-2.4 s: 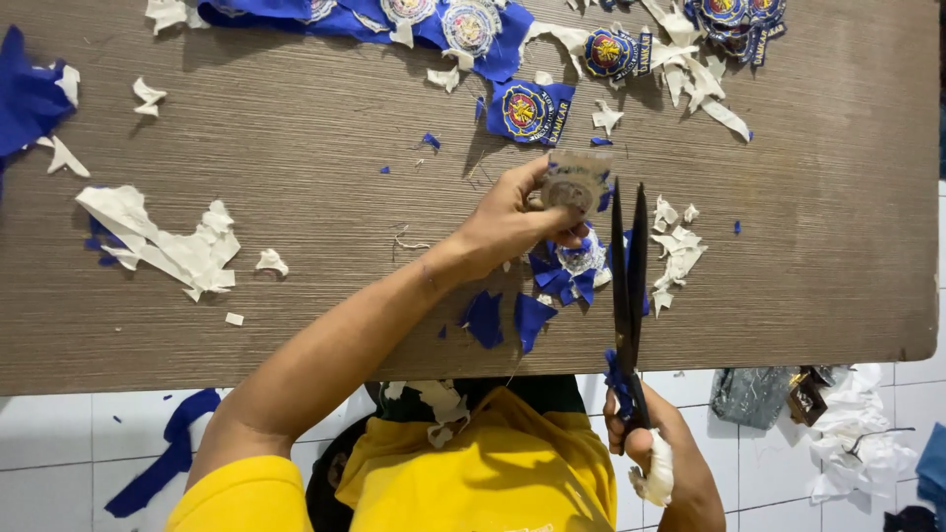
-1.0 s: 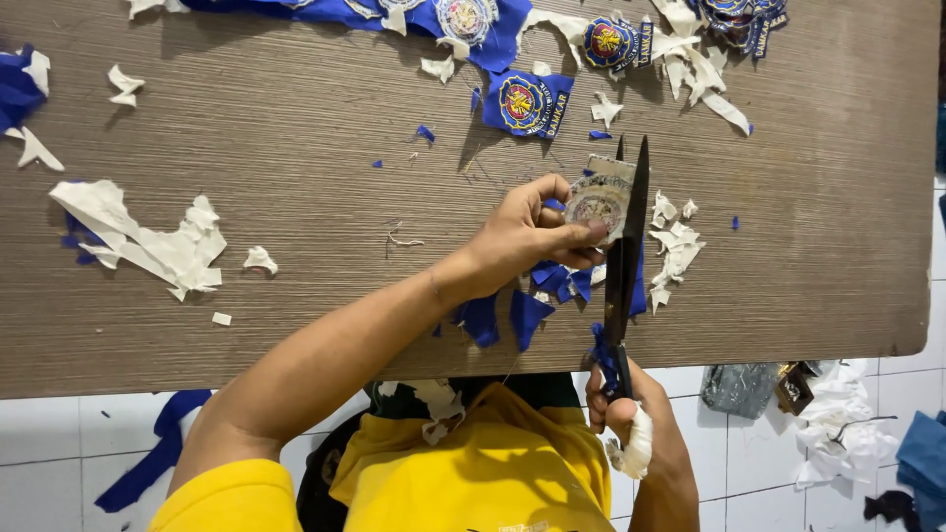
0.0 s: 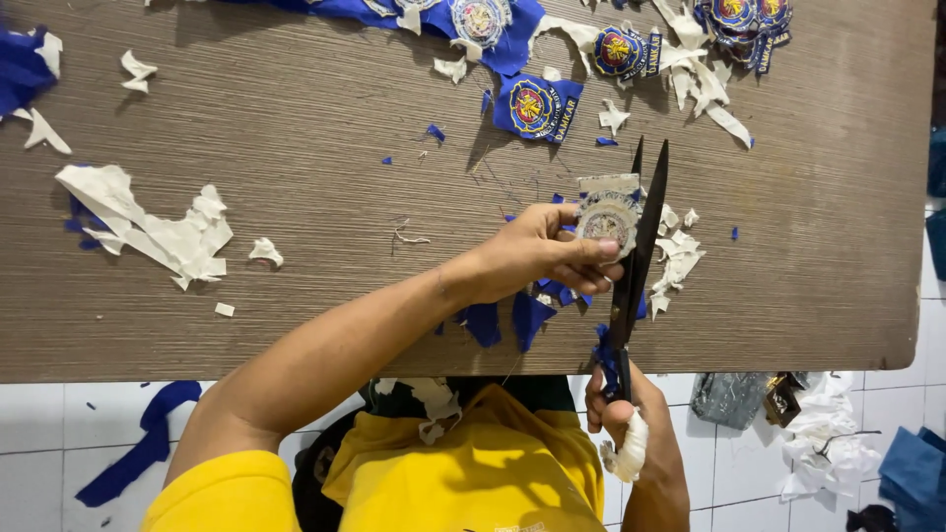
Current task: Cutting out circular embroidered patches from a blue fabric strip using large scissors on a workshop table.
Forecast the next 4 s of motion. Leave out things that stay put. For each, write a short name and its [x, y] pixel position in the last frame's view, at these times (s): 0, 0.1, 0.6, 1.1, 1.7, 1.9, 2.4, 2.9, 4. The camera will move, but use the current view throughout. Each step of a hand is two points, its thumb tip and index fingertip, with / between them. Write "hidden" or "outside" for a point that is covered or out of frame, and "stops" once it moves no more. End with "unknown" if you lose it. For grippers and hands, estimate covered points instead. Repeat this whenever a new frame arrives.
large black scissors: [624, 307] [625, 308] [626, 307] [629, 316] [617, 320] [618, 317] [620, 312] [611, 316] [632, 337]
round embroidered patch: [608, 216] [607, 222] [607, 224] [604, 222] [587, 225] [595, 230] [608, 247] [616, 261] [600, 232]
left hand: [611, 251]/[616, 247] [613, 255]/[615, 257] [614, 255]/[604, 272] [609, 253]/[585, 258] [601, 231]/[601, 234] [604, 245]/[612, 223] [612, 259]/[608, 258] [622, 280]/[583, 290] [600, 241]/[607, 235]
right hand: [624, 409]/[595, 389] [627, 411]/[594, 388] [625, 407]/[600, 390] [628, 400]/[606, 398] [630, 430]/[598, 404] [626, 424]/[593, 398] [618, 421]/[585, 396] [603, 426]/[565, 394] [650, 440]/[597, 417]

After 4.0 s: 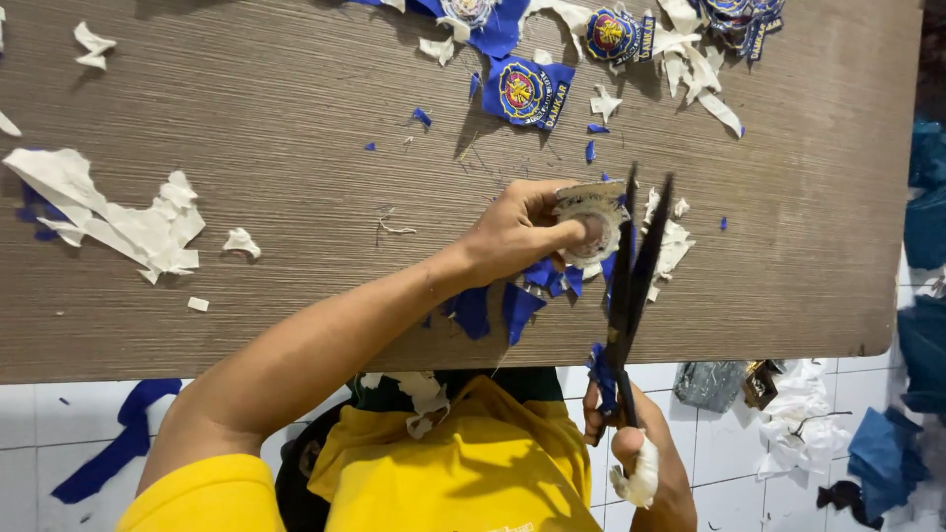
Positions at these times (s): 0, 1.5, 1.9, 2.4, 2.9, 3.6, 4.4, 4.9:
large black scissors: [622, 328] [617, 321] [625, 323] [630, 321] [624, 327] [629, 251] [731, 120] [642, 105]
round embroidered patch: [591, 222] [589, 211] [588, 219] [582, 222] [590, 225] [562, 166] [579, 180] [563, 187]
left hand: [592, 231]/[599, 225] [597, 224]/[586, 213] [598, 236]/[599, 191] [600, 237]/[579, 183] [601, 245]/[586, 188] [564, 177]/[551, 173] [593, 202]/[591, 167] [579, 186]/[599, 165]
right hand: [640, 432]/[586, 408] [641, 428]/[589, 405] [646, 432]/[609, 406] [641, 424]/[626, 410] [686, 440]/[603, 422] [639, 366]/[621, 328] [608, 192]/[644, 207] [604, 172]/[624, 177]

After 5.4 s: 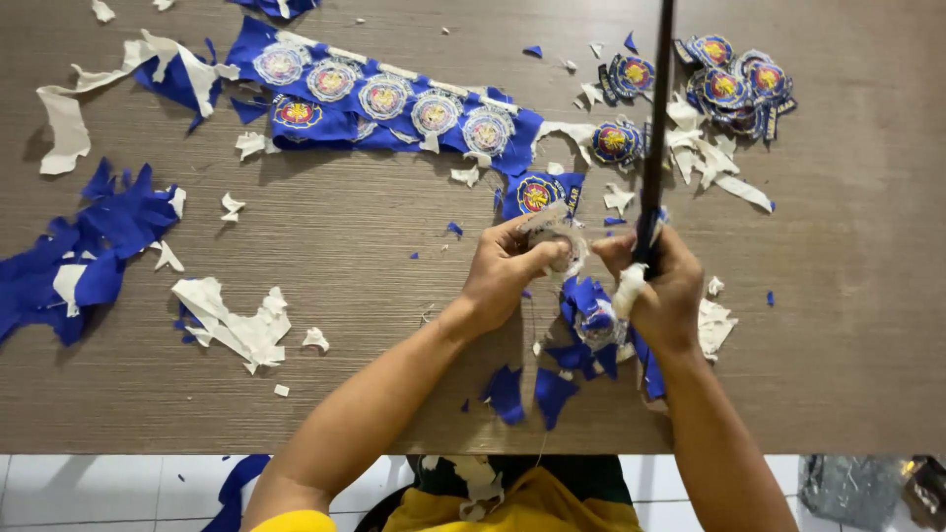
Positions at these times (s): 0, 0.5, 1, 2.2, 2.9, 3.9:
large black scissors: [652, 185] [642, 183] [659, 190] [682, 177] [678, 173] [662, 175]
round embroidered patch: [556, 241] [567, 253] [571, 252] [566, 241] [575, 240] [567, 245]
left hand: [563, 247]/[565, 227] [579, 254]/[584, 229] [590, 247]/[586, 227] [573, 248]/[563, 226] [567, 261]/[576, 272] [499, 196]/[528, 187]
right hand: [596, 245]/[612, 249] [593, 258]/[611, 257] [603, 245]/[621, 245] [664, 223]/[617, 237] [599, 250]/[616, 245] [592, 257]/[611, 249]

